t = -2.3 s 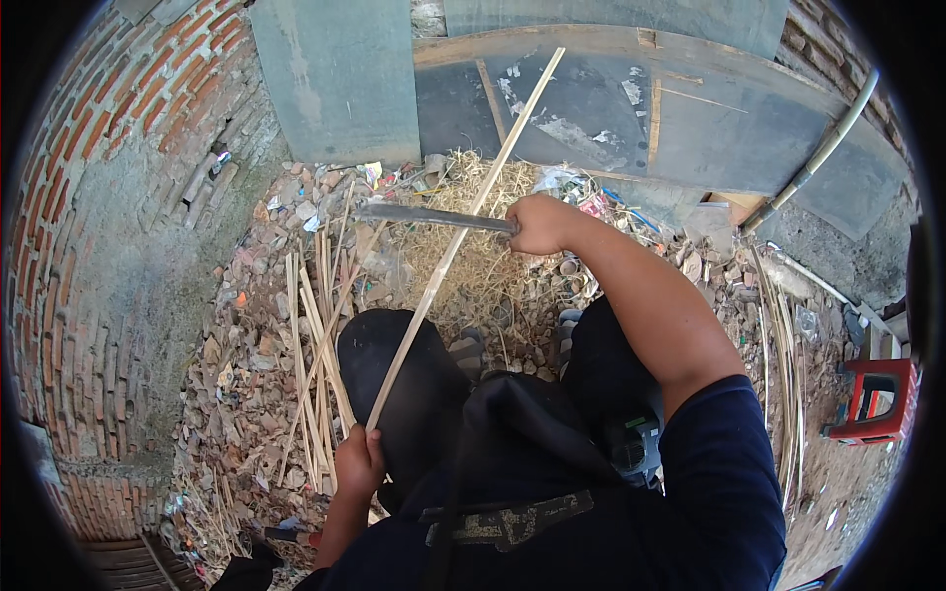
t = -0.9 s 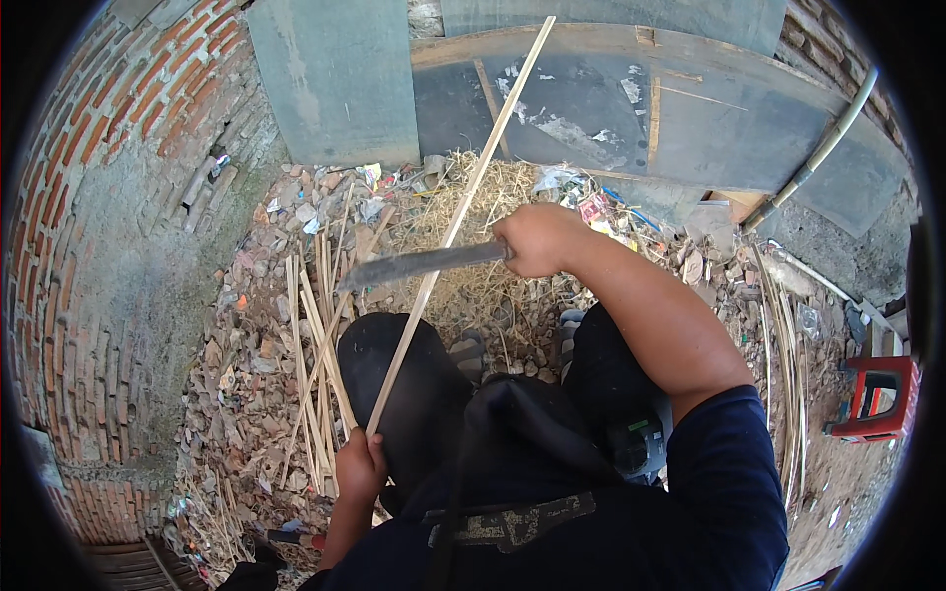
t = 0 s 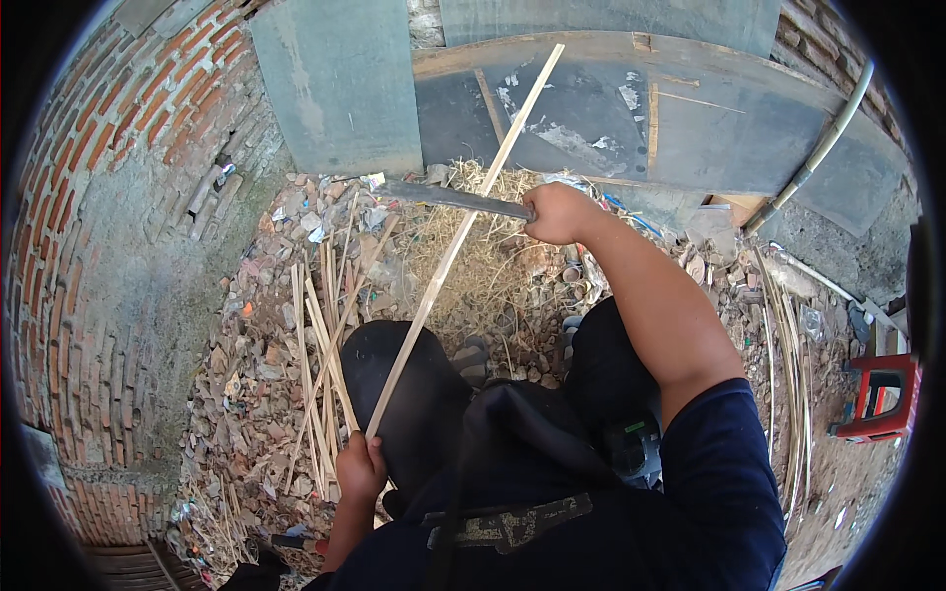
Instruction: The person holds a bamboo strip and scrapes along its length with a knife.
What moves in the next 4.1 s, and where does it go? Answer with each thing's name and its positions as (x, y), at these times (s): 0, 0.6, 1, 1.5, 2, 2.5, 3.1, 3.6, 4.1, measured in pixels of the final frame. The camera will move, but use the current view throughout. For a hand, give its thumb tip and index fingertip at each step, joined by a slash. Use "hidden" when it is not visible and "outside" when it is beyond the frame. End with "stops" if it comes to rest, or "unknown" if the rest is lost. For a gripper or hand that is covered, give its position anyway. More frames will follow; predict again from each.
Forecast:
long bamboo strip: (452, 248) (454, 255) (453, 244) (457, 235) (456, 240) (460, 238) (461, 242) (464, 243) (484, 243)
long steel knife: (458, 199) (469, 197) (438, 277) (440, 247) (454, 222) (471, 184) (471, 189) (522, 129) (515, 105)
left hand: (376, 437)/(365, 447) (371, 445)/(362, 455) (366, 446)/(358, 454) (365, 445)/(358, 451) (361, 446)/(354, 453) (361, 449)/(355, 457) (364, 450)/(359, 458) (369, 456)/(363, 466) (371, 455)/(362, 460)
right hand: (536, 229)/(532, 220) (544, 225)/(540, 215) (527, 259)/(520, 242) (530, 248)/(523, 233) (539, 236)/(533, 221) (550, 221)/(546, 205) (554, 221)/(545, 203) (569, 199)/(573, 180) (522, 195)/(520, 190)

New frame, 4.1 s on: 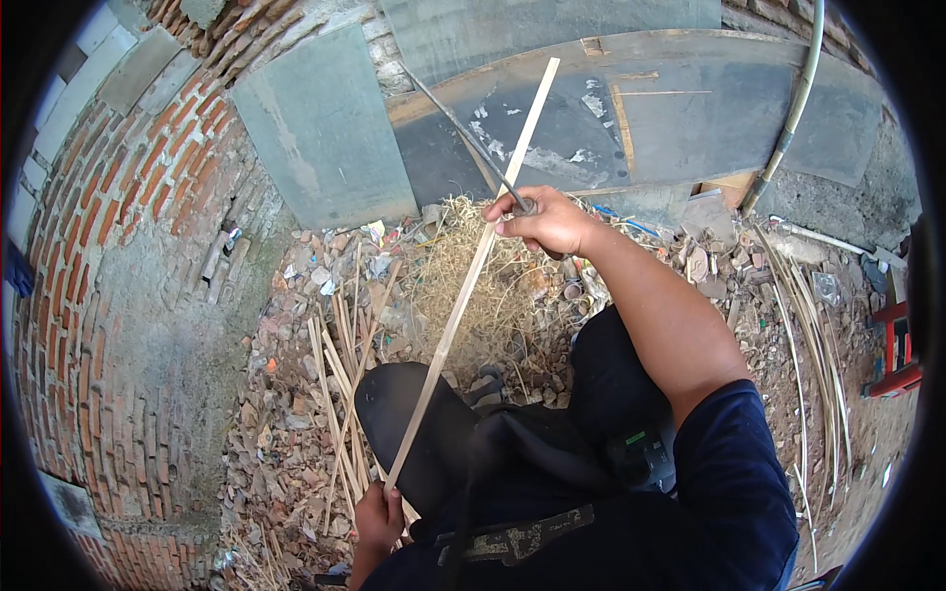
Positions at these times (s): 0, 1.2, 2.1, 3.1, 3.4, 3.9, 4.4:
long steel knife: (473, 143) (461, 166) (460, 177) (445, 182) (439, 233) (454, 245) (451, 244)
left hand: (394, 489)/(387, 494) outside/(564, 566) outside/(573, 558) (407, 485)/(389, 488) (398, 486)/(402, 503) (406, 485)/(404, 501) (408, 486)/(403, 498)
right hand: (495, 228)/(494, 224) (505, 239)/(502, 230) (504, 246)/(501, 235) (502, 246)/(498, 233) (519, 250)/(523, 232) (531, 262)/(529, 252) (524, 264)/(525, 253)

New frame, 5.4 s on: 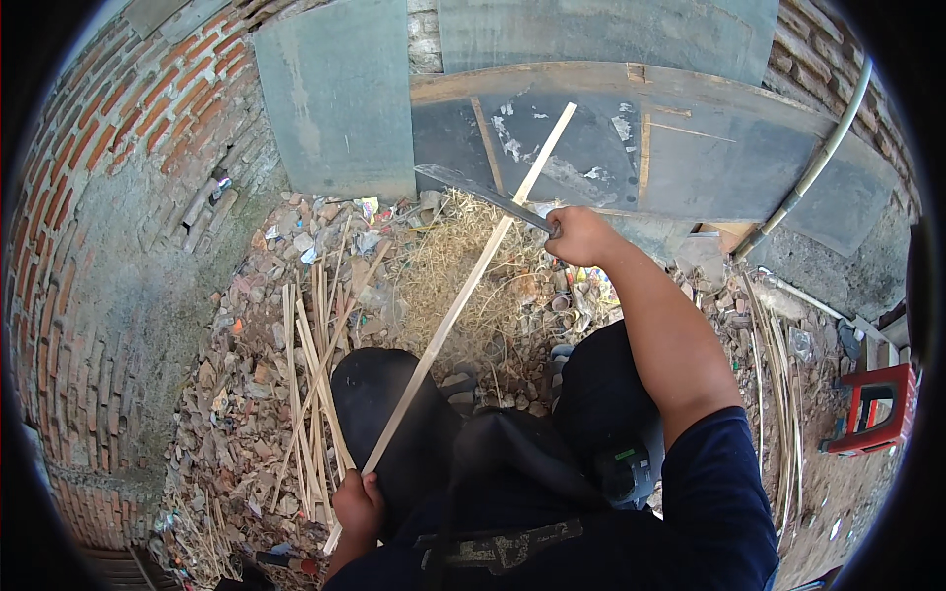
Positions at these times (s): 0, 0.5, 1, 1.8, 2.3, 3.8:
long bamboo strip: (467, 290) (470, 289) (473, 276) (472, 277) (477, 277) (435, 259)
long steel knife: (491, 197) (502, 188) (469, 240) (525, 161) (457, 283) (459, 250)
right hand: (554, 245)/(555, 235) (559, 237)/(559, 227) (548, 256)/(541, 245) (569, 232)/(568, 224) (541, 270)/(538, 259) (542, 268)/(538, 252)

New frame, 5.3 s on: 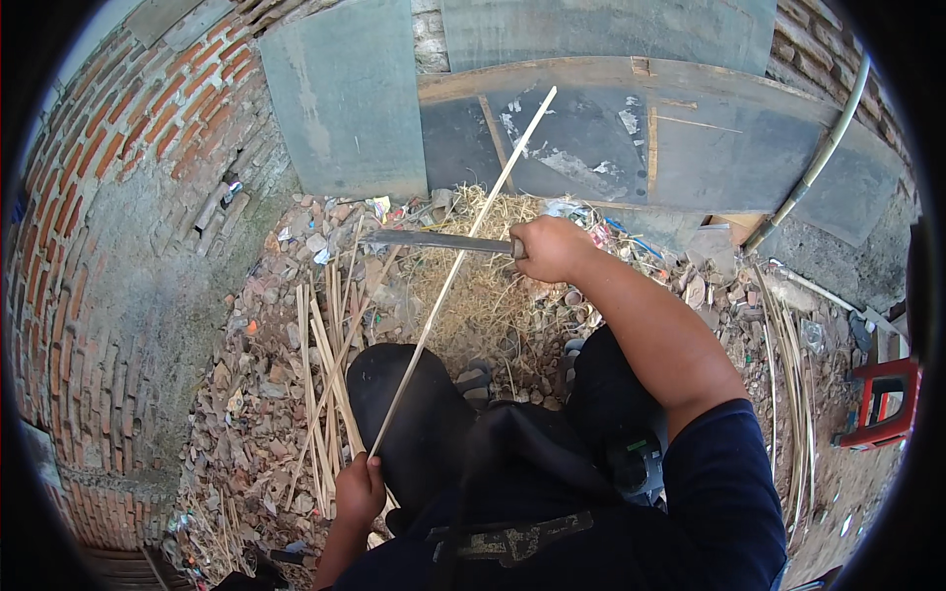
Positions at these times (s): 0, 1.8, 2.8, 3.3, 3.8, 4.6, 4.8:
long bamboo strip: (452, 275) (441, 288) (471, 303) (467, 297) (460, 289) (474, 302) (487, 311)
long steel knife: (446, 242) (432, 272) (443, 319) (435, 325) (437, 299) (465, 239) (473, 234)
left hand: (376, 457)/(372, 471) (387, 463)/(381, 474) (387, 478)/(380, 487) stops
right hand: (526, 262)/(525, 251) (513, 280)/(508, 270) (526, 297)/(519, 284) (522, 299)/(515, 287) (523, 292)/(515, 282) (550, 264)/(543, 255) (557, 256)/(552, 246)

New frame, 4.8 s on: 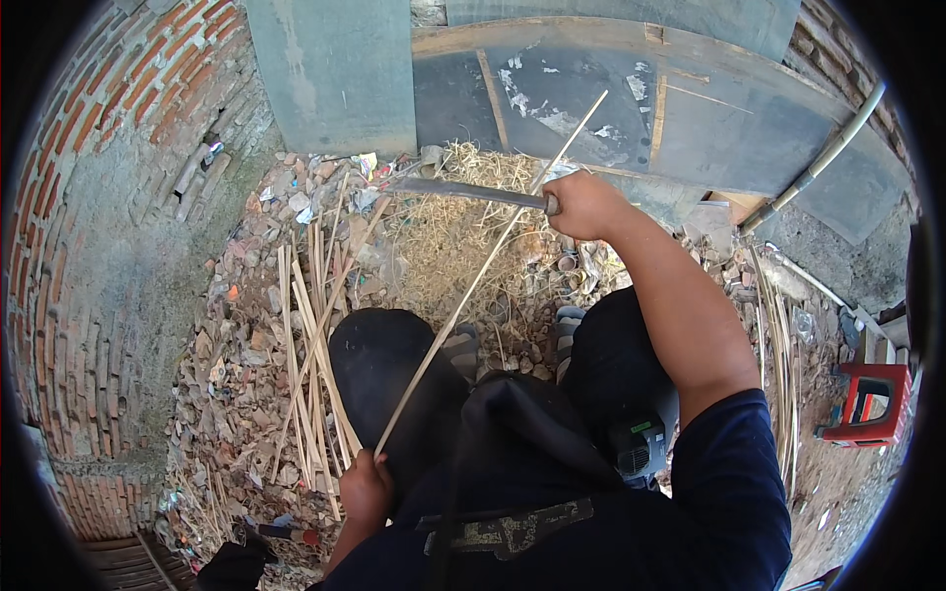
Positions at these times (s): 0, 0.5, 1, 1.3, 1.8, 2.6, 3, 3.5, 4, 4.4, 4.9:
long bamboo strip: (480, 273) (469, 248) (451, 238) (450, 243) (453, 250) (452, 256) (455, 262) (468, 261) (447, 263) (448, 267) (458, 257)
long steel knife: (470, 191) (465, 192) (494, 133) (498, 153) (442, 237) (510, 137) (457, 195) (430, 274) (434, 231) (416, 275) (444, 232)
right hand: (560, 219)/(554, 208) (560, 215)/(553, 201) (573, 192)/(571, 177) (567, 198)/(562, 187) (537, 235)/(532, 228) (572, 192)/(570, 184) (546, 224)/(542, 217) (521, 263)/(513, 253) (523, 246)/(520, 237) (509, 263)/(505, 251) (536, 239)/(531, 229)

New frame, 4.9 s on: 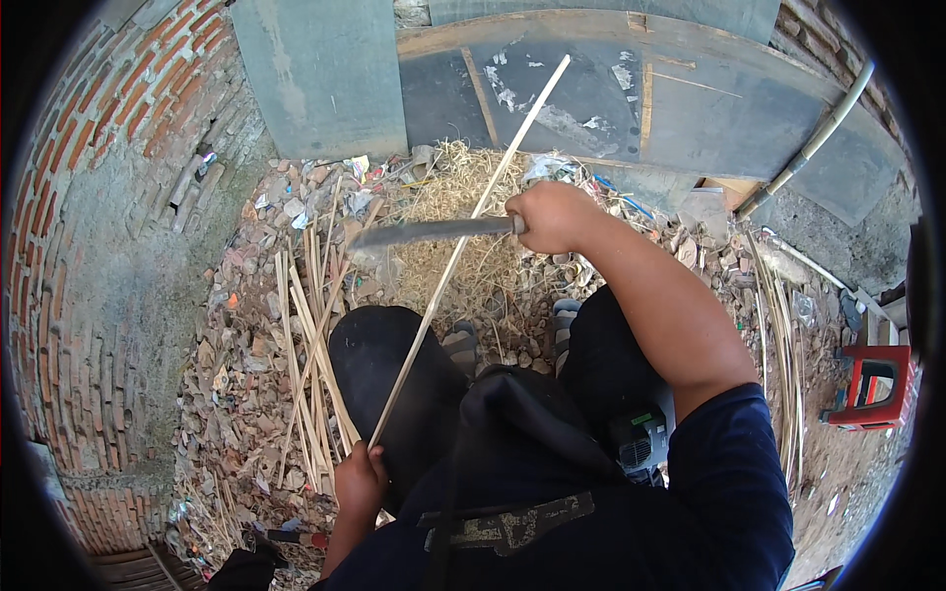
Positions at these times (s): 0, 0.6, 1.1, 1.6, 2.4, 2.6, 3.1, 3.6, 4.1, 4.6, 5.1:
long bamboo strip: (457, 254) (460, 255) (470, 232) (465, 226) (340, 232) (298, 264) (294, 276) (282, 286) (287, 303) hidden hidden
long steel knife: (440, 229) (433, 249) (552, 87) (569, 69) (608, 88) (600, 84) (601, 96) (597, 96) (599, 106) (592, 109) (630, 104)
left hand: (378, 446)/(369, 458) (376, 444)/(367, 456) (375, 441)/(371, 456) (371, 441)/(372, 459) (325, 429)/(325, 445) (305, 430)/(307, 446) (307, 425)/(308, 441) (299, 423)/(300, 439) (279, 415)/(261, 417) (387, 457)/(384, 464) (390, 463)/(393, 472)
right hand: (532, 233)/(527, 223) (529, 225)/(525, 217) (587, 164)/(592, 148) (583, 149)/(594, 140) (600, 149)/(612, 154) (599, 152)/(611, 159) (601, 160)/(611, 163) (602, 165)/(610, 164) (606, 170)/(618, 172) (606, 173)/(621, 174) (641, 170)/(653, 170)

